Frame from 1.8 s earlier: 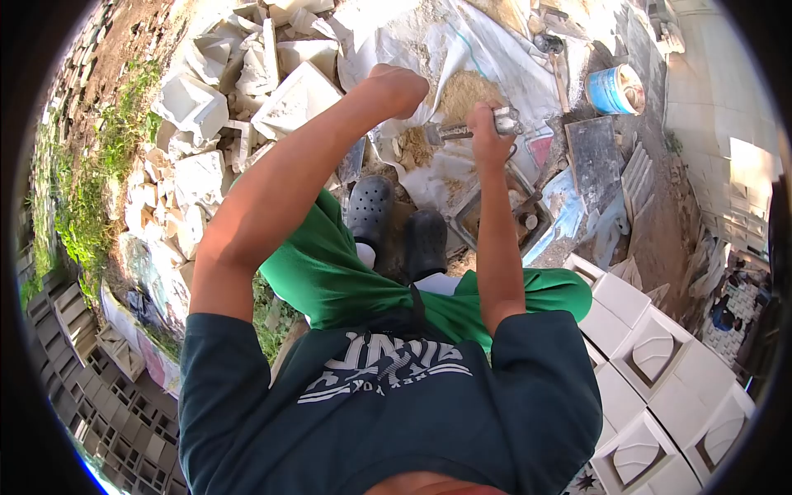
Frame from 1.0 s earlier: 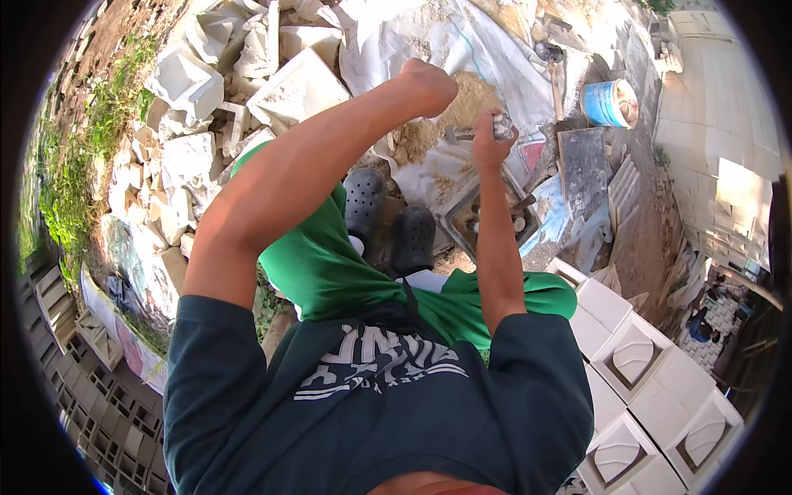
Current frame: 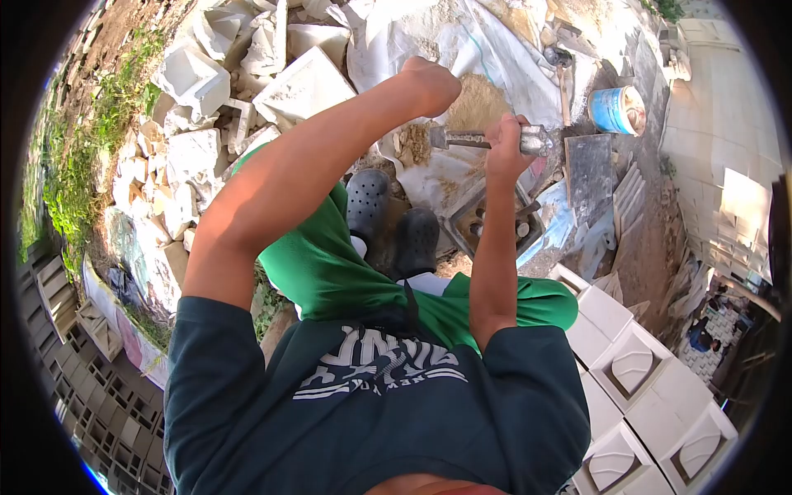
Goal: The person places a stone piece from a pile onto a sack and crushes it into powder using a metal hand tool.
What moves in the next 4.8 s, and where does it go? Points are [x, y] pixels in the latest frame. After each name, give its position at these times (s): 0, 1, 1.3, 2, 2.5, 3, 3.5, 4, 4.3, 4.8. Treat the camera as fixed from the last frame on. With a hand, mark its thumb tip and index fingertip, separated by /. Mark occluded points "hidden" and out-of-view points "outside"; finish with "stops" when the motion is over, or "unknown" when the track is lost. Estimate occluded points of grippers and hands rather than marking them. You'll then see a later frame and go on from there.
metal pounding tool: [488, 140] [491, 145] [467, 145] [472, 160] [468, 153] [464, 147] [477, 139] [487, 140] [461, 132] [472, 131]
right hand: [505, 116]/[507, 132] [508, 121]/[508, 137] [474, 119]/[472, 126] [488, 143]/[486, 152] [478, 130]/[477, 135] [468, 124]/[464, 131] [490, 109]/[489, 118] [499, 115]/[495, 122] [465, 111]/[463, 123] [483, 105]/[482, 111]

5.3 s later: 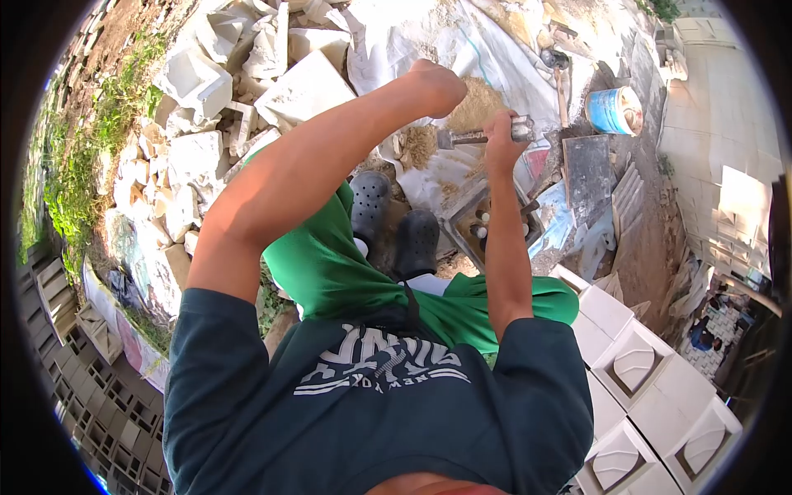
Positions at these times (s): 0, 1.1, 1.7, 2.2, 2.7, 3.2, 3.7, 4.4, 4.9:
metal pounding tool: [484, 134] [487, 134] [474, 136] [461, 140] [454, 135] [461, 135] [462, 135] [493, 138] [499, 147]
right hand: [502, 115]/[502, 118] [498, 114]/[497, 122] [485, 114]/[486, 120] [480, 116]/[480, 122] [456, 115]/[457, 123] [464, 116]/[462, 124] [470, 112]/[469, 118] [498, 124]/[499, 134] [511, 128]/[510, 140]

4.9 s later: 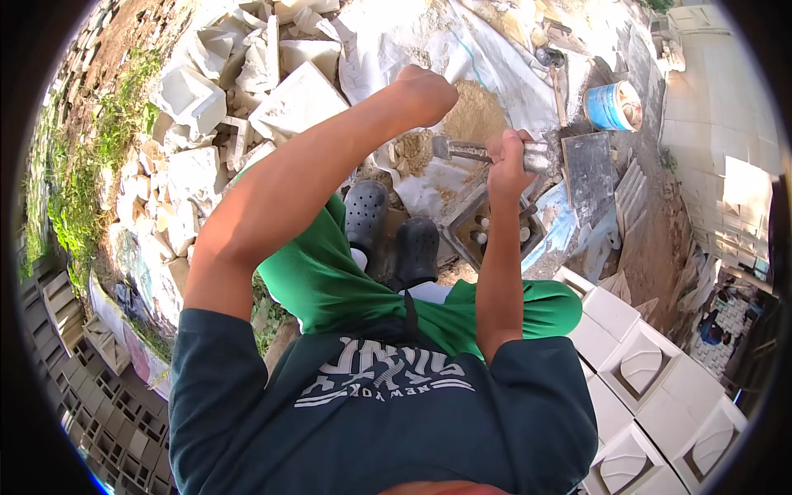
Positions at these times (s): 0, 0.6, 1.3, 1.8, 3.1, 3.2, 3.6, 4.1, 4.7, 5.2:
metal pounding tool: [490, 152] [462, 153] [478, 147] [476, 146] [462, 137] [479, 138] [476, 135] [484, 129] [486, 126] [476, 118]
left hand: [422, 110]/[427, 110] [421, 107]/[426, 109] [418, 108]/[422, 110] [420, 108]/[423, 112] [422, 102]/[425, 106] [421, 104]/[424, 109] [418, 101]/[424, 103] [420, 97]/[426, 97] [425, 93]/[434, 91] [423, 88]/[432, 86]
right hand: [502, 131]/[501, 144] [467, 136]/[465, 149] [486, 127]/[485, 136] [481, 128]/[481, 140] [467, 115]/[466, 125] [490, 116]/[492, 129] [482, 111]/[479, 121] [487, 104]/[489, 114] [479, 98]/[478, 106] [465, 95]/[464, 105]

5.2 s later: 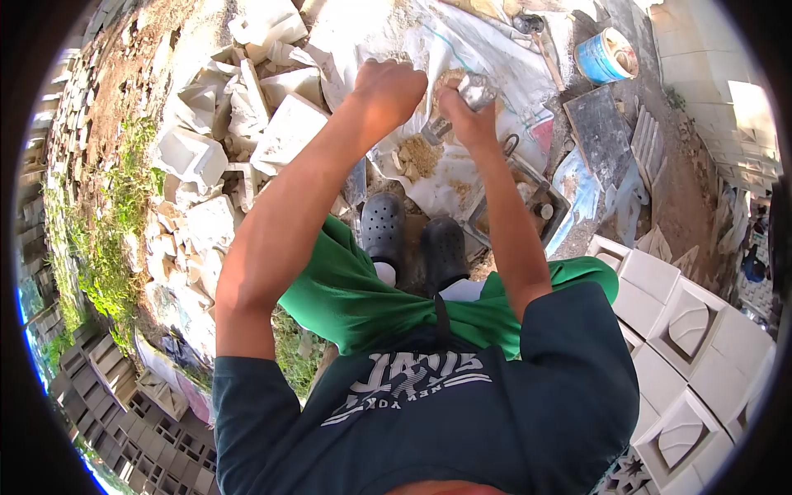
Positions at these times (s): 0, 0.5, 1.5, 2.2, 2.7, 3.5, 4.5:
metal pounding tool: [457, 109] [452, 128] [467, 150] [485, 177] [482, 158] [451, 147] [455, 153]
left hand: [395, 94]/[405, 88] [387, 96]/[397, 88] [401, 151]/[403, 148] [416, 163]/[412, 157] [411, 178]/[384, 147] [389, 172]/[362, 158] [389, 172]/[362, 159]
right hand: [439, 89]/[440, 99] [440, 111]/[442, 121] [462, 126]/[461, 142] [499, 162]/[502, 179] [483, 132]/[494, 156] [447, 128]/[454, 142] [467, 132]/[466, 146]

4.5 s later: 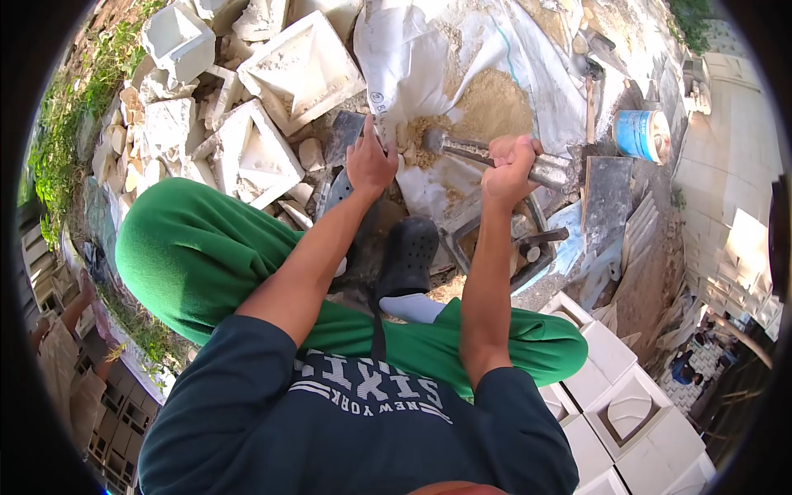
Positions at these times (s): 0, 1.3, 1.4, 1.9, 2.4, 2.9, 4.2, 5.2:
metal pounding tool: [495, 156] [517, 149] [532, 157] [522, 160] [501, 151] [480, 150] [535, 188] [504, 196]
right hand: [522, 139]/[513, 154] [536, 121]/[536, 146] [551, 126]/[548, 155] [519, 127]/[518, 151] [509, 126]/[508, 146] [494, 129]/[497, 152] [557, 163]/[554, 189] [520, 166]/[511, 175]

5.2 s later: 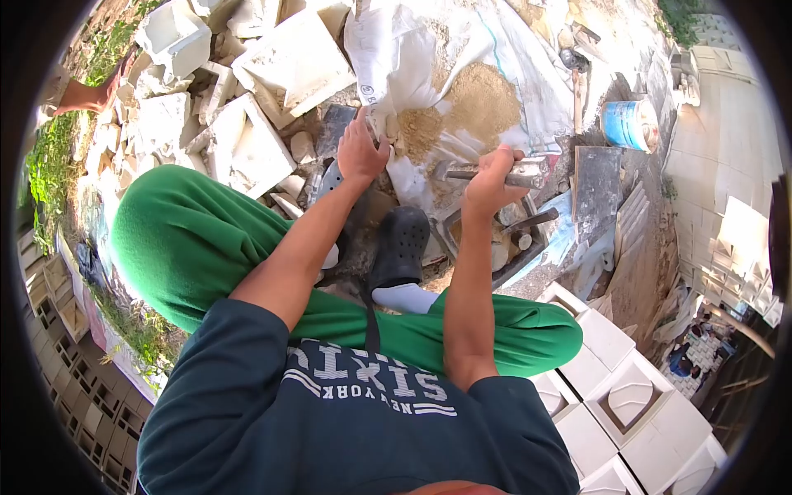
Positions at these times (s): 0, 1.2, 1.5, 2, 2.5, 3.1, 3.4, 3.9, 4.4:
metal pounding tool: [491, 174] [521, 145] [478, 126] [493, 121] [494, 108] [506, 118] [483, 107] [497, 110] [507, 108]
right hand: [506, 145]/[498, 155] [551, 125]/[554, 151] [483, 103]/[490, 124] [498, 99]/[499, 115] [496, 80]/[500, 104] [513, 91]/[515, 117] [485, 82]/[490, 104] [501, 83]/[505, 105] [510, 79]/[514, 102]

